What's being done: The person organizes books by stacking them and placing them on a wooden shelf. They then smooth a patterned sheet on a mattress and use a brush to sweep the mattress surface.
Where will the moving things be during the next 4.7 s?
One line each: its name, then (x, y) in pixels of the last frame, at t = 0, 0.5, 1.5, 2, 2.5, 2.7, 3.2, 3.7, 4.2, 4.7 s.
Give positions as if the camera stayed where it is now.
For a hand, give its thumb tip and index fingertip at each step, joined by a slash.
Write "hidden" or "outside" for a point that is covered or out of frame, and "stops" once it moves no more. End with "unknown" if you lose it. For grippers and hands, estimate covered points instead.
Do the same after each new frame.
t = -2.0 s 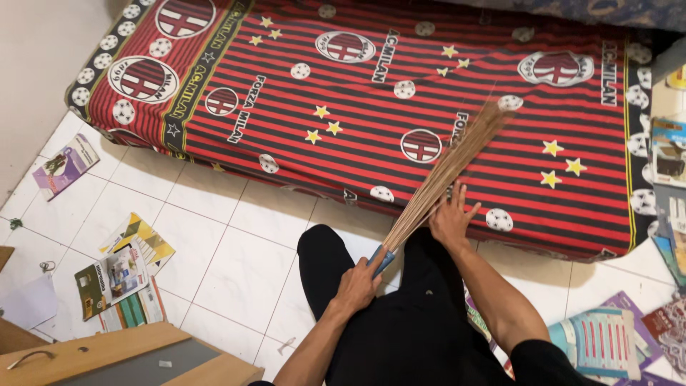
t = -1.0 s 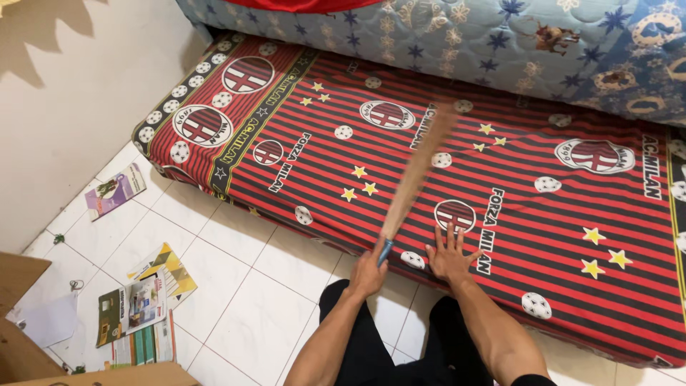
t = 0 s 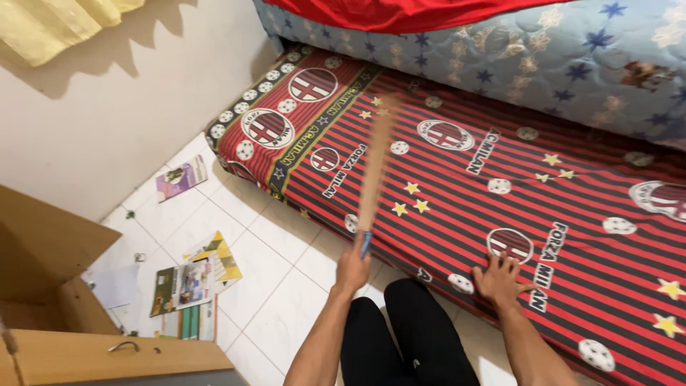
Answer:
stick broom with blue handle: (374, 175) (433, 203) (275, 210) (380, 163) (415, 138) (365, 157) (395, 117) (320, 156) (380, 104) (310, 150)
left hand: (367, 254)/(359, 228) (401, 286)/(401, 262) (323, 275)/(293, 262) (402, 251)/(363, 228) (363, 258)/(331, 250) (362, 245)/(338, 232) (374, 230)/(368, 199) (375, 232)/(366, 198) (370, 203)/(364, 196) (370, 198)/(363, 197)
right hand: (472, 262)/(490, 248) (473, 259)/(485, 251) (412, 228)/(414, 226) (390, 222)/(390, 212) (420, 191)/(427, 171) (393, 204)/(394, 184) (412, 170)/(419, 151) (368, 194)/(363, 174) (391, 147)/(399, 132) (367, 177)/(357, 162)

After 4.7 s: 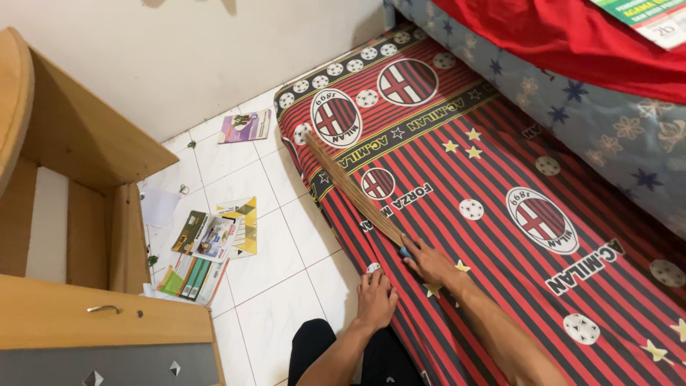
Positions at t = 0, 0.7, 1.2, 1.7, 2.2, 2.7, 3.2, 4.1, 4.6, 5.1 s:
stick broom with blue handle: (357, 196) (483, 156) (377, 173) (404, 147) (366, 158) (393, 117) (342, 134) (361, 153) (385, 135) (315, 156)
left hand: (398, 291)/(391, 285) (399, 291)/(390, 286) (393, 305)/(390, 293) (311, 237)/(306, 224) (350, 222)/(349, 198) (347, 227)/(348, 201) (347, 225)/(349, 200) (339, 237)/(342, 205) (335, 242)/(337, 214) (320, 216)/(321, 211)
right hand: (407, 260)/(406, 234) (490, 224)/(505, 204) (390, 231)/(398, 210) (394, 201)/(413, 182) (371, 211)/(382, 192) (399, 172)/(413, 153) (363, 183)/(367, 163) (370, 203)/(379, 183) (387, 186)/(401, 168) (339, 212)/(347, 193)

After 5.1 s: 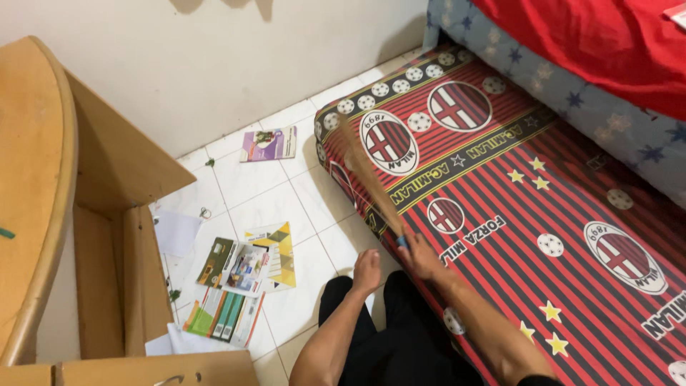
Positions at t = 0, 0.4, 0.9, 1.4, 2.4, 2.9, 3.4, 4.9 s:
stick broom with blue handle: (372, 186) (357, 169) (466, 194) (362, 155) (367, 122) (452, 143) (397, 138) (296, 200)
left hand: (380, 251)/(378, 244) (385, 227)/(394, 228) (414, 257)/(418, 236) (355, 206)/(351, 197) (374, 160)/(365, 155) (416, 175)/(413, 168) (389, 185)/(378, 166) (303, 245)/(294, 228)
right hand: (402, 248)/(408, 225) (394, 247)/(400, 239) (506, 227)/(522, 218) (498, 227)/(513, 215) (498, 212)/(512, 201) (500, 212)/(514, 202) (498, 211)/(512, 201) (486, 239)/(503, 226)

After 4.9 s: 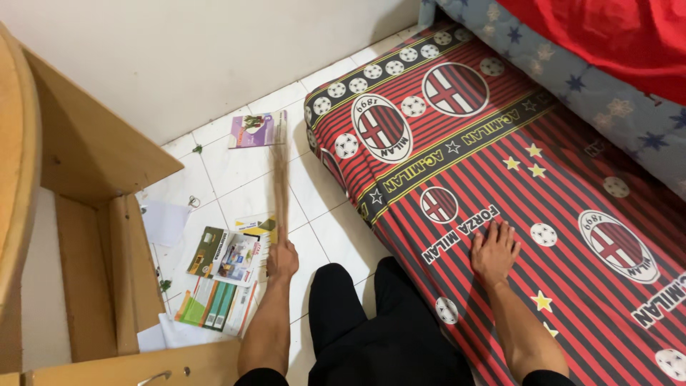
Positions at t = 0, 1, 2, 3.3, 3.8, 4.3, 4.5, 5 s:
stick broom with blue handle: (281, 195) (319, 168) (343, 153) (392, 149) (394, 138) (389, 112) (445, 149) (338, 139)
left hand: (289, 242)/(279, 223) (320, 221)/(314, 201) (338, 205)/(333, 186) (371, 219)/(368, 189) (363, 186)/(365, 169) (363, 166)/(362, 146) (388, 189)/(397, 172) (342, 172)/(335, 156)
right hand: (478, 234)/(495, 220) (478, 240)/(495, 228) (491, 255)/(496, 256) (476, 250)/(498, 238) (472, 247)/(494, 232) (470, 250)/(491, 235) (469, 248)/(491, 231) (472, 285)/(494, 269)

